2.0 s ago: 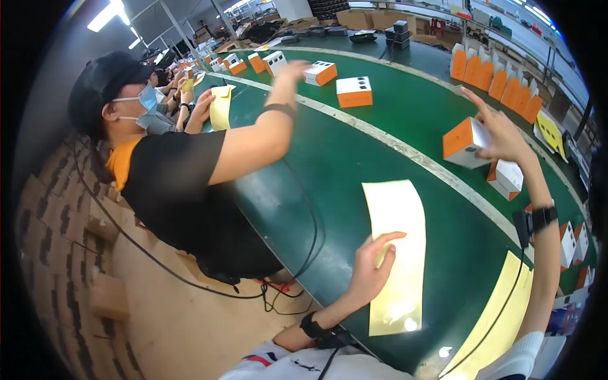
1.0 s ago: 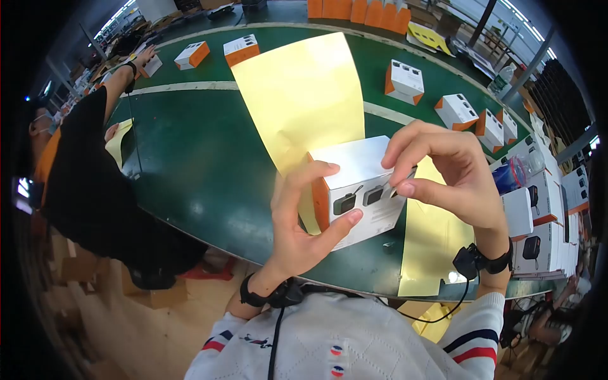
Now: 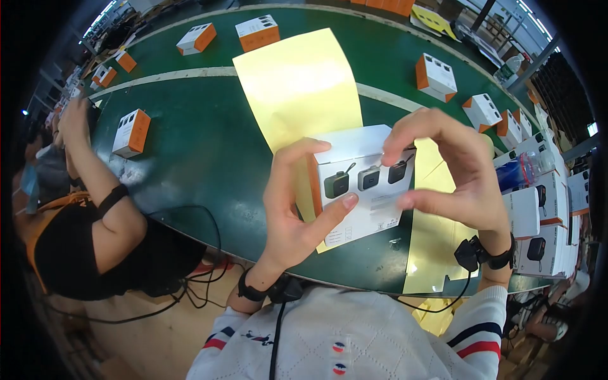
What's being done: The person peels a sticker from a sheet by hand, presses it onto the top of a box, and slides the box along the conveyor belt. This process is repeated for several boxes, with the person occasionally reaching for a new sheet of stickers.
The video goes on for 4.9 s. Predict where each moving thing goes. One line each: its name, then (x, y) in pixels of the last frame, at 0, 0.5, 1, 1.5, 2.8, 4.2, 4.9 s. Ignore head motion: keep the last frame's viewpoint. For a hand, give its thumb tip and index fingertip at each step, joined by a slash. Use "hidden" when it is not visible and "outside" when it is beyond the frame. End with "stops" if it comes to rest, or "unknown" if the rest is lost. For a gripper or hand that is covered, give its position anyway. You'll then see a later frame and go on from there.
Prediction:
white and orange product box: (361, 186) (363, 182) (364, 185) (364, 179) (369, 181) (393, 81) (476, 82)
yellow sticker sheet: (299, 103) (291, 96) (280, 101) (280, 101) (287, 102) (294, 151) (314, 126)
clear round sticker: hidden (402, 200) (393, 201) (389, 197) (390, 189) hidden hidden
left hand: (352, 199)/(326, 147) (345, 225)/(326, 177) (356, 223)/(340, 185) (355, 215)/(337, 177) (346, 217)/(344, 179) (279, 157)/(249, 124) (304, 132)/(307, 125)
right hand: (397, 208)/(398, 158) (411, 205)/(421, 199) (406, 199)/(411, 196) (405, 195)/(405, 190) (401, 183)/(403, 183) (396, 95)/(402, 69) (359, 140)/(368, 88)

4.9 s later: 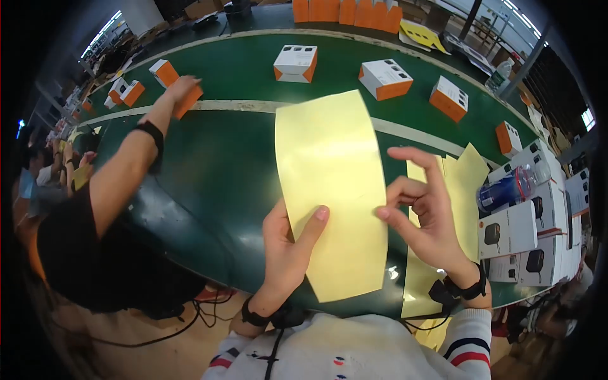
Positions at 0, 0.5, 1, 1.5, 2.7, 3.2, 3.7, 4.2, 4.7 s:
yellow sticker sheet: (333, 195) (397, 212) (338, 258) (343, 302) (245, 233) (226, 197) (183, 215) (159, 211) (139, 218)
left hand: (323, 205)/(323, 192) (385, 235)/(395, 235) (354, 307)/(357, 292) (339, 349)/(339, 339) (241, 269)/(256, 268) (197, 243)/(216, 263) (168, 238)/(190, 249) (149, 239)/(165, 241) (121, 223)/(135, 246)
right hand: (381, 212)/(390, 153) (432, 217)/(438, 210) (375, 296)/(370, 307) (366, 343)/(366, 358) (261, 287)/(246, 274) (228, 271)/(212, 268) (197, 255)/(173, 237) (172, 252)/(157, 247) (140, 249)/(130, 244)

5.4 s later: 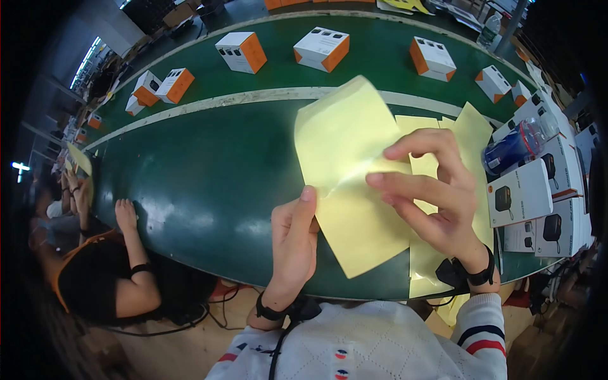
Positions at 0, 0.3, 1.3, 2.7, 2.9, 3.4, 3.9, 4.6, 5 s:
yellow sticker sheet: (353, 180) (324, 211) (236, 180) (175, 193) (182, 182) (173, 184) (170, 177) (161, 180) (161, 172)
clear round sticker: (359, 173) (364, 122) (254, 221) (189, 156) (183, 181) (171, 185) (161, 189) (173, 131) (169, 221)
left hand: (300, 187)/(337, 196) (294, 206)/(320, 185) (227, 219)/(241, 213) (182, 211)/(185, 202) (187, 209)/(189, 201) (175, 200)/(182, 195) (173, 197)/(177, 190) (169, 194)/(172, 181) (165, 200)/(164, 186)
right hand: (388, 196)/(377, 177) (351, 199)/(351, 136) (267, 229)/(250, 222) (190, 210)/(169, 174) (198, 210)/(170, 181) (182, 202)/(153, 168) (182, 202)/(150, 182) (180, 193)/(145, 136) (173, 208)/(154, 196)

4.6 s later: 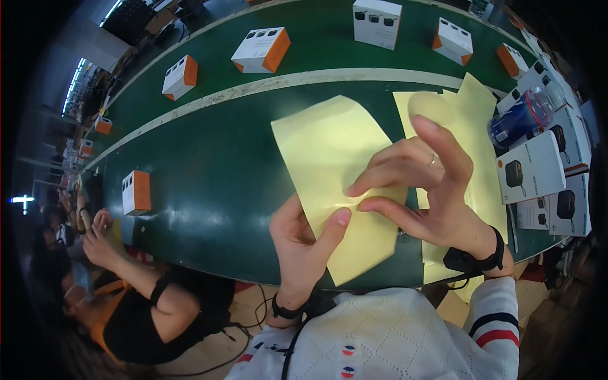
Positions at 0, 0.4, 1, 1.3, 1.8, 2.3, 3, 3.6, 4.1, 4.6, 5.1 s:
yellow sticker sheet: (340, 185) (335, 172) (313, 200) (287, 222) (272, 240) (253, 230) (241, 357) outside outside hidden hidden
clear round sticker: (427, 106) (416, 250) (419, 212) (420, 178) (393, 127) outside hidden hidden hidden hidden hidden
left hand: (344, 207)/(337, 185) (346, 218)/(337, 195) (302, 229)/(297, 195) (276, 231)/(271, 195) (259, 239)/(248, 199) (222, 231)/(210, 194) (222, 345)/(168, 248) outside/(256, 356) outside/(202, 376) unknown
right hand: (367, 202)/(404, 103) (383, 228)/(366, 217) (349, 221)/(338, 224) (323, 228)/(355, 187) (324, 240)/(368, 123) (301, 278)/outside outside unknown

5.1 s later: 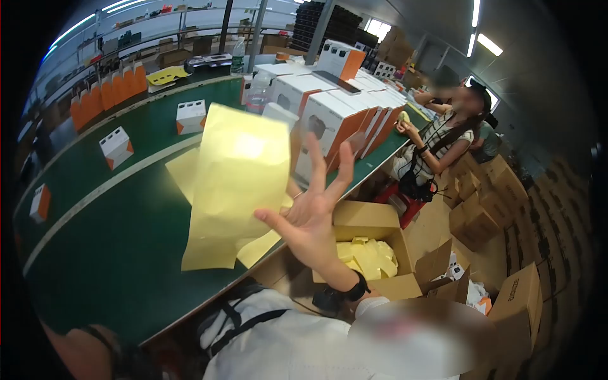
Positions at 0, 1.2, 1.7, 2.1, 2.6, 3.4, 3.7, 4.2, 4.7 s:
yellow sticker sheet: (237, 185) (179, 229) (175, 227) (168, 221) (112, 244) (117, 249) (121, 255) (114, 255) (144, 238)
clear round sticker: (355, 142) hidden hidden hidden hidden (167, 195) (157, 166) (173, 176) hidden
right hand: (260, 212)/(346, 139) (199, 209)/(256, 148) (187, 209)/(246, 145) (178, 198)/(237, 140) (130, 235)/(174, 155) (140, 252)/(121, 190) (148, 247)/(131, 168) (152, 248)/(138, 188) (183, 263)/(155, 246)

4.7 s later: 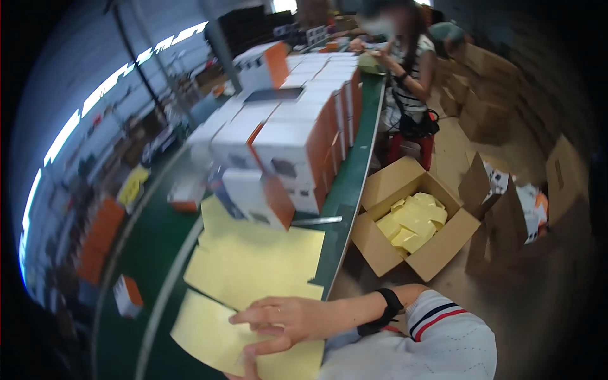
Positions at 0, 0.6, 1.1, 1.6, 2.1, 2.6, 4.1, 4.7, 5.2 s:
yellow sticker sheet: (228, 340) (251, 309) (238, 342) (219, 361) (224, 358) (232, 350) (212, 373) (205, 377) (207, 377)
left hand: (252, 355)/(235, 338) (278, 340)/(262, 321) (267, 362)/(247, 344) (236, 368)/(219, 356) (233, 361)/(217, 348) (233, 355)/(220, 346) (228, 378)/(208, 371) (225, 378)/(207, 374) (229, 379)/(214, 373)
right hand: (265, 338)/(242, 348) (296, 324)/(281, 362) (281, 346)/(255, 353) (261, 363)/outside (254, 360)/(223, 363) (239, 326)/(218, 320) (220, 371)/(167, 324) (225, 373)/(167, 329) (225, 372)/(168, 330)

